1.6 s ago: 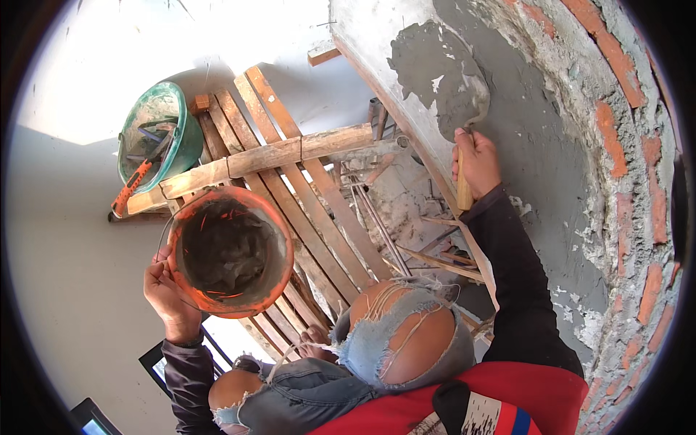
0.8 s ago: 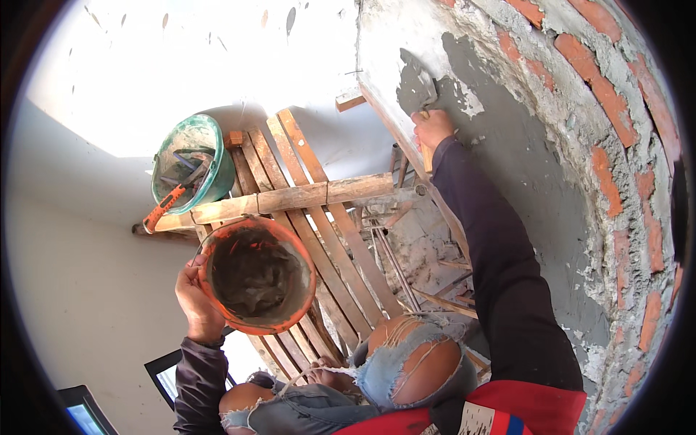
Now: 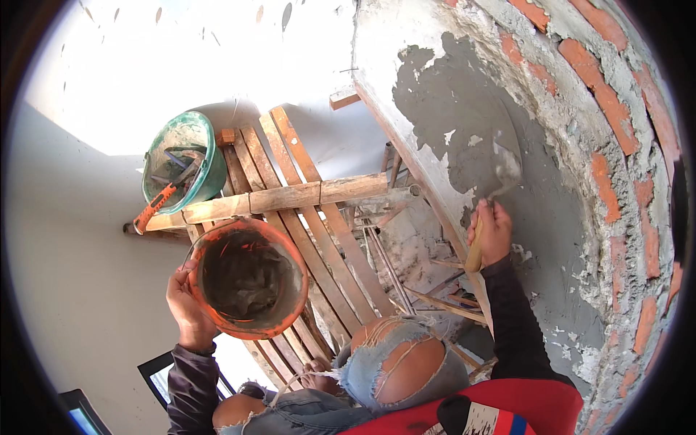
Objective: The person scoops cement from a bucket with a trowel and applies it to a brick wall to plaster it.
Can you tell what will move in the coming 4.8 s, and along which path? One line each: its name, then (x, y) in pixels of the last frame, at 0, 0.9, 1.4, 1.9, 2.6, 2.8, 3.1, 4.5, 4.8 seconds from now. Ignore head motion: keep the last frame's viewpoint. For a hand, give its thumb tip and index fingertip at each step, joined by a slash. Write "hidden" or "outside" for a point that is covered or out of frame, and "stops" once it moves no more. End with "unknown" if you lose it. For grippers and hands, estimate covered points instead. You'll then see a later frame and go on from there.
orange cement bucket: (248, 277) (254, 286) (251, 287) (240, 290) (237, 281) (236, 278) (239, 273) (236, 269) (240, 264)
wooden-handled trowel: (503, 165) (280, 251) (292, 291) (294, 244) (398, 111) (394, 100) (397, 62) (408, 135) (281, 261)
left hand: (180, 271)/(192, 262) (211, 254)/(220, 245) (202, 263)/(208, 252) (185, 273)/(194, 259) (186, 272)/(193, 263) (182, 273)/(189, 264) (181, 267)/(190, 260) (185, 250)/(193, 241) (195, 238)/(201, 231)
right hand: (482, 201)/(478, 210) (306, 209)/(313, 208) (336, 273)/(328, 267) (335, 270)/(330, 257) (397, 140)/(402, 150) (391, 121)/(394, 130) (391, 82)/(396, 91) (407, 184)/(411, 182) (328, 232)/(325, 222)

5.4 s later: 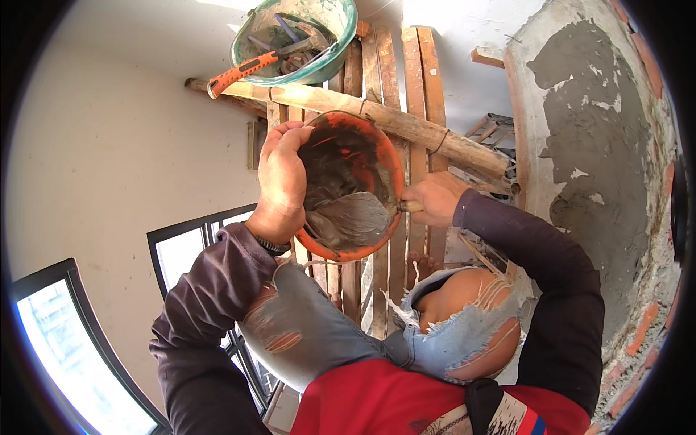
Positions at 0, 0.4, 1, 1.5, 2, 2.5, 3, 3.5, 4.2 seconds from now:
orange cement bucket: (346, 186) (339, 191) (340, 189) (340, 185) (343, 184) (333, 187) (337, 189) (330, 188) (322, 192)
wooden-handled trowel: (359, 217) (388, 183) (405, 152) (544, 67) (589, 27) (580, 116) (446, 157) (411, 174) (438, 221)
left hand: (302, 130)/(305, 125) (285, 130)/(299, 125) (274, 137)/(290, 128) (274, 142)/(282, 131) (284, 138)/(290, 127) (269, 142)/(279, 134) (270, 142)/(281, 135) (269, 137)/(279, 132) (261, 144)/(275, 137)
right hand: (418, 213)/(409, 200) (429, 214)/(424, 198) (437, 196)/(432, 183) (532, 89)/(532, 97) (573, 37)/(572, 47) (550, 143)/(550, 145) (456, 203)/(467, 191) (446, 216)/(446, 193) (475, 253)/(477, 242)

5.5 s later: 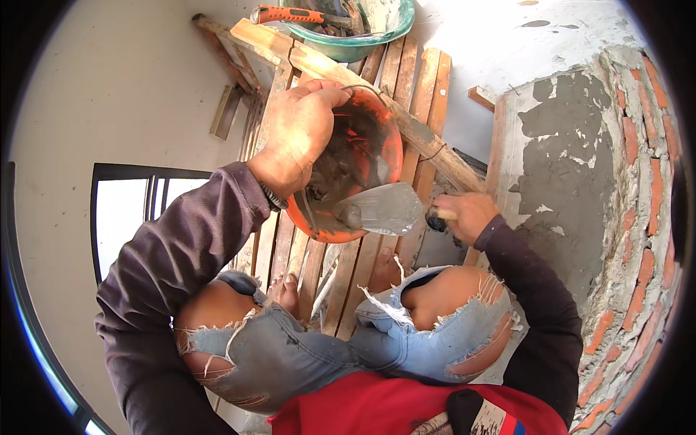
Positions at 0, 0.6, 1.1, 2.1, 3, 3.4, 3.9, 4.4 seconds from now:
orange cement bucket: (346, 165) (359, 172) (365, 167) (364, 166) (371, 166) (366, 168) (372, 178) (366, 176)
wooden-handled trowel: (386, 210) (371, 189) (365, 217) (495, 255) (500, 272) (504, 281) (441, 231) (361, 199)
left hand: (342, 91)/(348, 95) (363, 105)/(365, 104) (352, 107)/(359, 100) (332, 98)/(343, 96) (354, 101)/(366, 98) (350, 102)/(363, 100) (382, 114)/(384, 114) (370, 111)/(375, 112)
right hand: (456, 216)/(448, 207) (431, 169)/(421, 163) (414, 231)/(407, 222) (471, 279)/(469, 281) (489, 285)/(483, 296) (492, 296)/(485, 309) (470, 271)/(481, 258) (415, 183)/(408, 178)

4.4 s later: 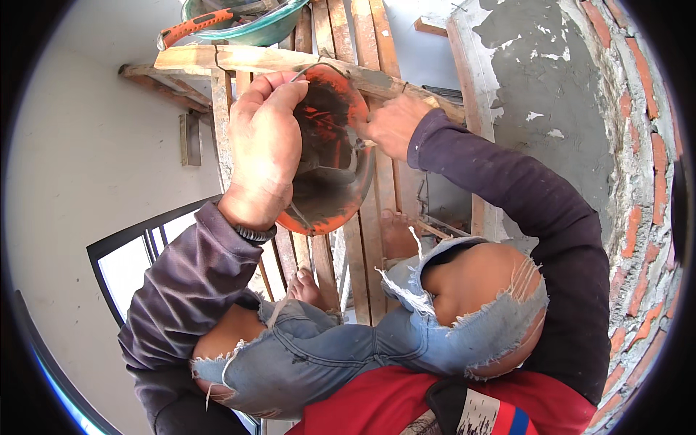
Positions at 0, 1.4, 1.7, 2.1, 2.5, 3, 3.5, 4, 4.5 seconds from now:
orange cement bucket: (321, 149) (317, 137) (316, 134) (317, 132) (318, 128) (316, 115) (314, 113) (319, 117) (316, 128)
wooden-handled trowel: (337, 172) (508, 124) (499, 101) (503, 80) (490, 60) (482, 46) (485, 28) (499, 60) (506, 113)
left hand: (296, 81)/(304, 79) (272, 77)/(281, 72) (272, 76)/(281, 70) (277, 76)/(286, 72) (273, 78)/(282, 73) (272, 78)/(281, 72) (266, 78)/(277, 71) (273, 77)/(285, 71) (274, 71)/(285, 67)
right hand: (385, 135)/(377, 132) (494, 146)/(495, 149) (490, 117)/(490, 124) (494, 98)/(494, 107) (480, 69)/(482, 80) (474, 58)/(476, 67) (471, 37)/(473, 46) (493, 75)/(492, 86) (497, 130)/(496, 142)

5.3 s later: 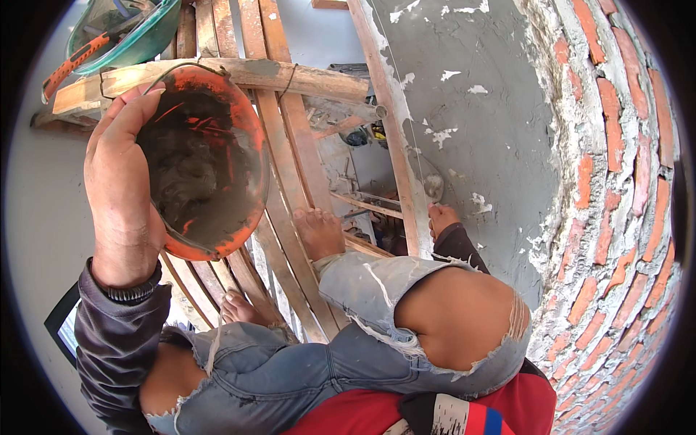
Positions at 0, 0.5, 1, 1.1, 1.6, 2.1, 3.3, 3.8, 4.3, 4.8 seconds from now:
orange cement bucket: (199, 161) (203, 172) (206, 190) (204, 190) (202, 178) (193, 173) (172, 169) (179, 172) stops
wooden-handled trowel: (432, 183) (419, 154) (222, 206) (213, 205) (251, 187) (419, 232) (416, 279) (427, 246) (435, 241) (460, 235)
left hand: (153, 96)/(173, 83) (154, 105)/(169, 86) (163, 120)/(173, 101) (163, 119)/(172, 99) (138, 115)/(161, 91) (99, 124)/(123, 103) (84, 127)/(102, 109) (86, 131)/(108, 114) (91, 133)/(109, 113) (93, 131)/(111, 112)
right hand: (431, 205)/(431, 220) (425, 211)/(431, 198) (274, 156)/(271, 149) (274, 173)/(266, 164) (296, 210)/(295, 199) (406, 258)/(407, 253) (410, 303)/(413, 308) (421, 267)/(422, 278) (426, 254)/(426, 264) (449, 254)/(445, 263)

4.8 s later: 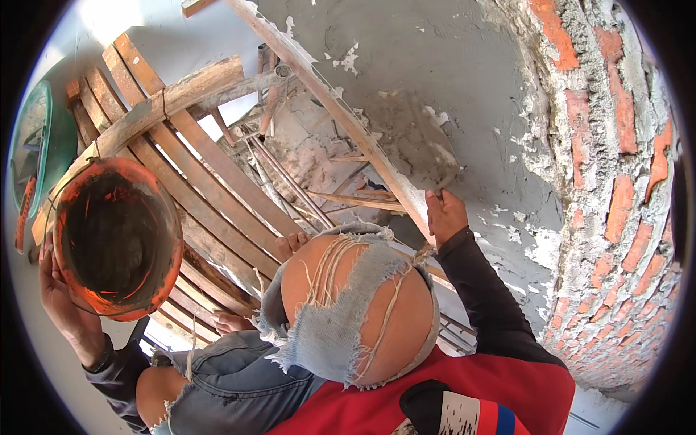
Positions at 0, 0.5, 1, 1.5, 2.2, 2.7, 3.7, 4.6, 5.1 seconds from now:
wooden-handled trowel: (433, 161) (465, 209) (442, 216) (440, 285) (478, 325) (474, 338) (482, 323) outside hidden
left hand: (47, 256)/(52, 232) (47, 252)/(50, 230) (49, 252)/(56, 232) (66, 281)/(61, 258) unknown
right hand: (426, 189)/(428, 200) (465, 237)/(465, 248) (449, 245)/(456, 255) (445, 315)/(449, 308) (475, 376)/(477, 368) (456, 400)/(453, 378) (452, 361)/(441, 353) unknown

